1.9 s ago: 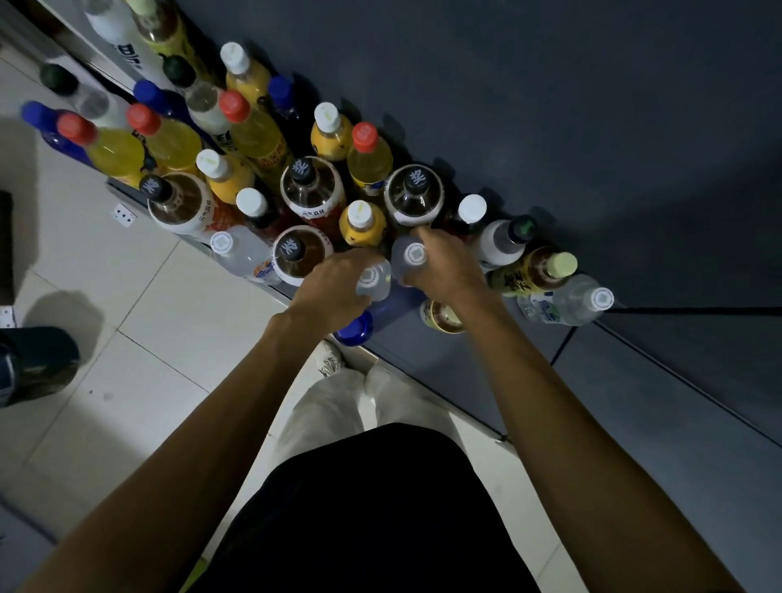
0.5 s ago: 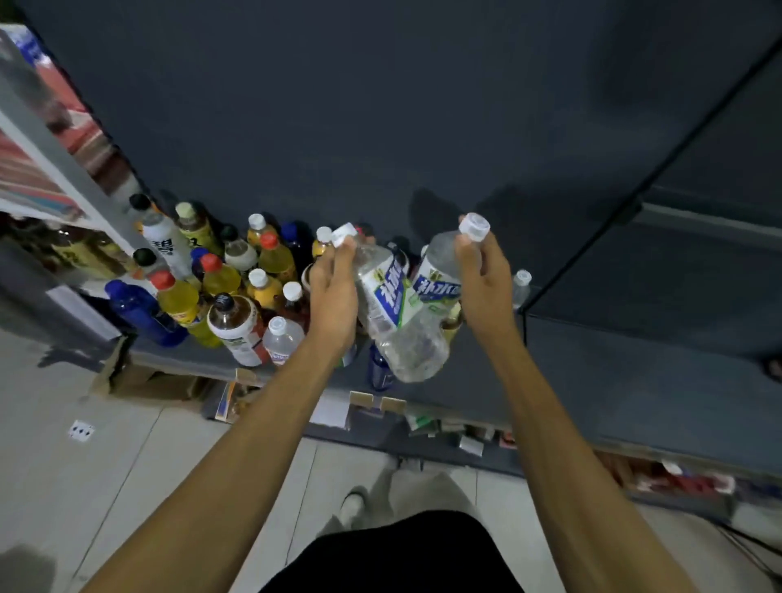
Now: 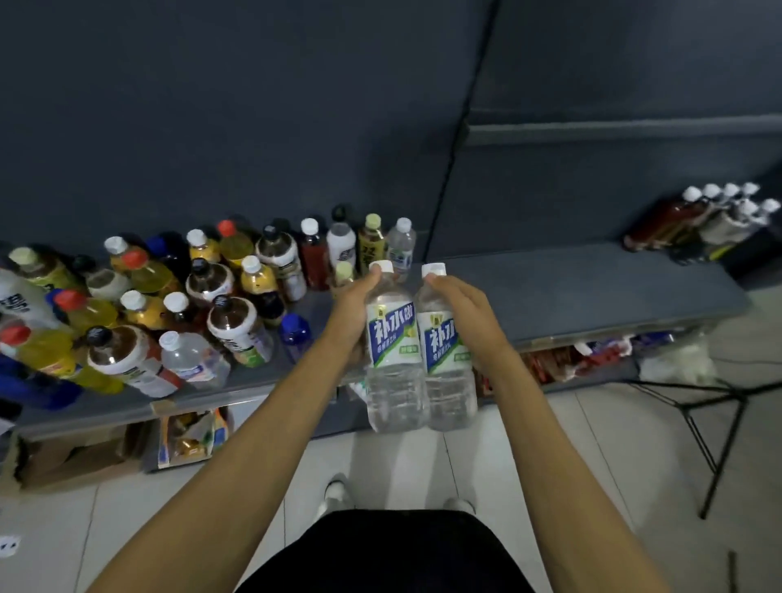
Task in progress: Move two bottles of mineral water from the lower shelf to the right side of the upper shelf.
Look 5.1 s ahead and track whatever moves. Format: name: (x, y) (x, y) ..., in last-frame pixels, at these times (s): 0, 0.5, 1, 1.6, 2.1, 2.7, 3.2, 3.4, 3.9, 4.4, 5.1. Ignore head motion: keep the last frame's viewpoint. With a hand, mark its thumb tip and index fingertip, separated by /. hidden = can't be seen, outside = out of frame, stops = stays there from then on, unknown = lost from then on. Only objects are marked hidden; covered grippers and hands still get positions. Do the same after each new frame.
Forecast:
clear water bottle with blue-green label: (395, 351) (546, 396) (640, 422) (698, 345) (669, 295) (628, 242) (596, 238) (598, 236) stops
clear water bottle with blue-green label: (445, 348) (618, 419) (707, 458) (770, 388) (737, 273) (671, 236) (630, 217) stops
left hand: (381, 266)/(401, 282) (641, 344)/(636, 356) outside/(762, 402) outside (756, 228)/(751, 242) (696, 201)/(672, 201) (642, 209)/(632, 203) (640, 206)/(632, 199) (639, 204)/(631, 198) (654, 202)/(651, 188) (654, 307)/(643, 289)
right hand: (430, 278)/(419, 301) (666, 351)/(648, 361) outside/(770, 408) outside outside/(773, 232) (701, 203)/(697, 205) (662, 201)/(663, 193) (658, 201)/(654, 196) (658, 202)/(647, 193) (665, 192)/(653, 190) (661, 260)/(633, 264)

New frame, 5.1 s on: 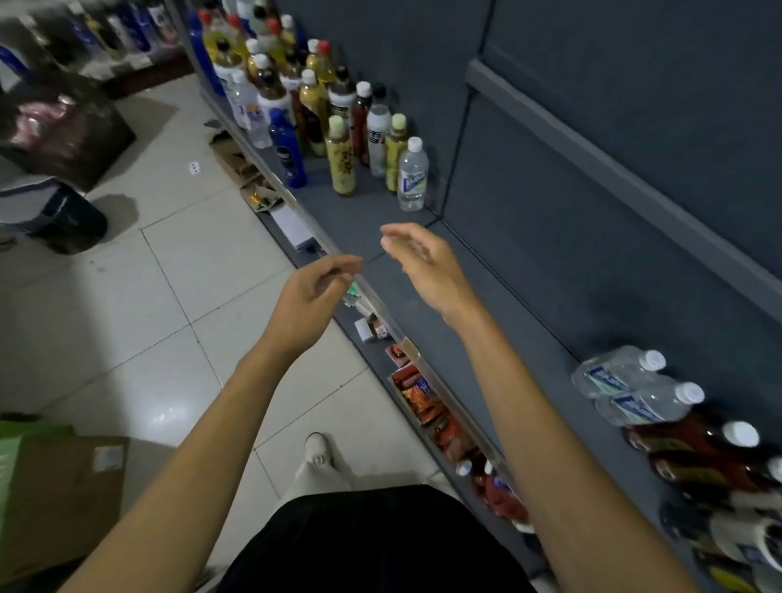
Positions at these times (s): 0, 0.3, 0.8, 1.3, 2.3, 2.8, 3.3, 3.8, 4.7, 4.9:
clear water bottle with blue-green label: (413, 176) (413, 176) (413, 176) (416, 179) (403, 183) (310, 146) (211, 120) (190, 108) (217, 103) (209, 99)
left hand: (345, 274)/(363, 259) (252, 257)/(269, 242) (302, 171)/(318, 168) (316, 100)/(331, 95) (341, 83)/(354, 80) (283, 111)/(298, 102) (183, 92)/(178, 80) (142, 53)/(167, 74) (186, 57)/(199, 62) (172, 53)/(187, 54)
right hand: (383, 239)/(377, 229) (303, 231)/(300, 227) (352, 172)/(348, 170) (400, 146)/(428, 145) (374, 134)/(404, 146) (290, 85)/(308, 85) (144, 53)/(185, 61) (149, 36)/(158, 53) (230, 92)/(251, 80) (220, 83)/(244, 75)

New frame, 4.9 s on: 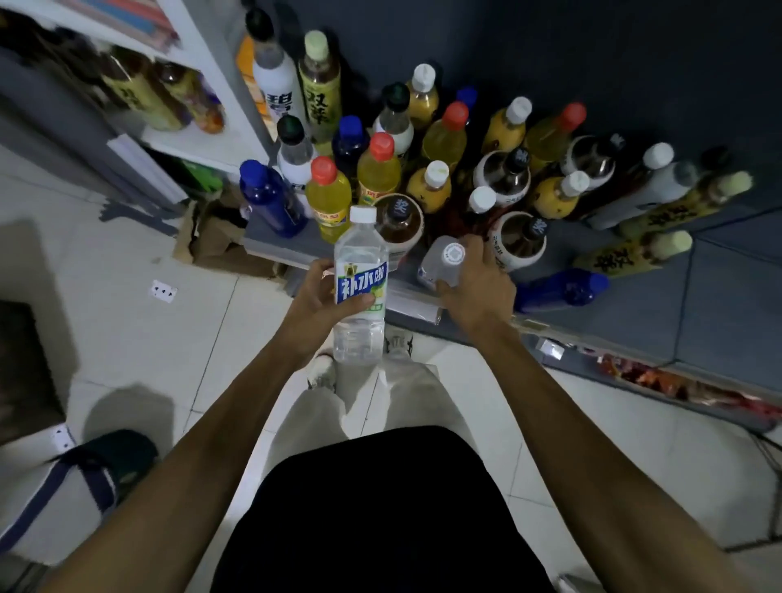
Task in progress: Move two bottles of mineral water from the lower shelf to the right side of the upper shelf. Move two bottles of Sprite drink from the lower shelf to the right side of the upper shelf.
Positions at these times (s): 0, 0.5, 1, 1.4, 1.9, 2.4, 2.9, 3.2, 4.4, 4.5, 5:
clear water bottle with blue-green label: (360, 287) (427, 283) (653, 460) (762, 543) outside outside outside outside outside outside outside
clear water bottle with blue-orange label: (441, 263) (509, 319) (718, 550) outside outside outside outside outside outside outside outside
left hand: (369, 303)/(353, 272) (457, 314)/(467, 265) outside/(727, 468) outside outside outside outside outside outside outside outside
right hand: (437, 281)/(464, 244) (521, 326)/(565, 292) outside outside outside outside outside outside outside outside outside

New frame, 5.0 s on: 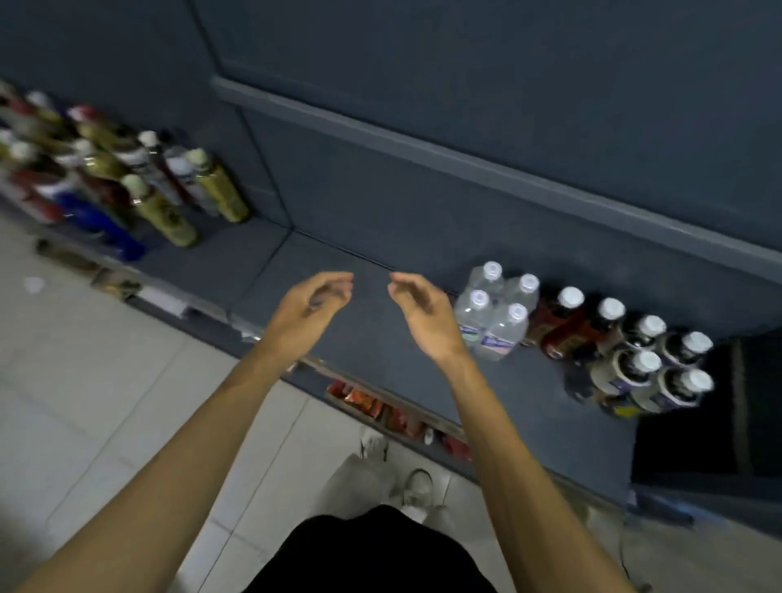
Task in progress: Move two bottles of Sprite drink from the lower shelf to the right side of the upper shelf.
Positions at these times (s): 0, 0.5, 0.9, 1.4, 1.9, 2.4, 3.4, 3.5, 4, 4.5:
left hand: (349, 292)/(357, 278) (54, 327)/(69, 309) outside outside outside outside outside outside outside outside
right hand: (390, 292)/(385, 284) (76, 296)/(80, 282) outside outside outside outside outside/(2, 120) outside/(1, 119) outside outside

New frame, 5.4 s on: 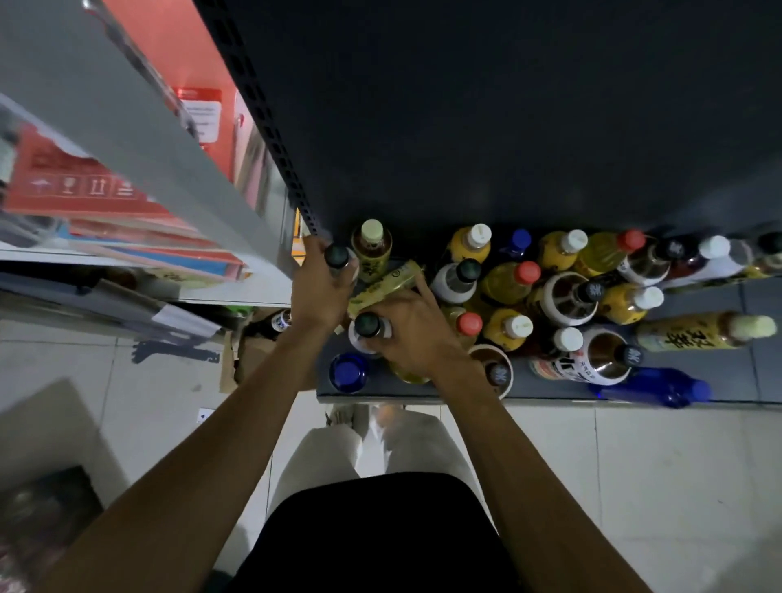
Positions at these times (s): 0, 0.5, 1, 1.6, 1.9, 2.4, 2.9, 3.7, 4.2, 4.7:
white Sprite bottle with dark cap: (341, 263) (319, 256) (487, 342) outside outside outside outside outside outside outside
white Sprite bottle with dark cap: (369, 333) (369, 315) (573, 454) outside outside outside outside outside outside outside
left hand: (352, 259)/(329, 249) (330, 264)/(313, 240) (616, 398)/(603, 350) outside outside outside outside outside outside outside
right hand: (362, 335)/(362, 316) (384, 292)/(390, 291) outside/(742, 453) outside outside outside outside outside outside outside

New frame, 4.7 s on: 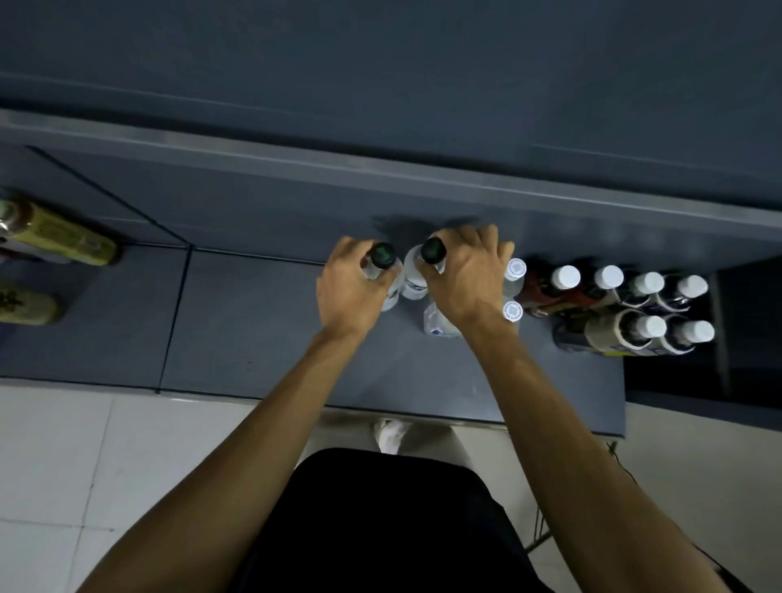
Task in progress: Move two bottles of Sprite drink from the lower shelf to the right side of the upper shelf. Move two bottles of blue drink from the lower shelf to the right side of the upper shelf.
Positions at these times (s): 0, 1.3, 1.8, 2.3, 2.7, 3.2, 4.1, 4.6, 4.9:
left hand: (393, 266)/(386, 254) (351, 281)/(357, 242) (140, 484)/(152, 460) outside outside outside outside outside outside
right hand: (423, 253)/(436, 243) (385, 265)/(392, 239) (217, 446)/(210, 424) outside outside outside outside outside outside

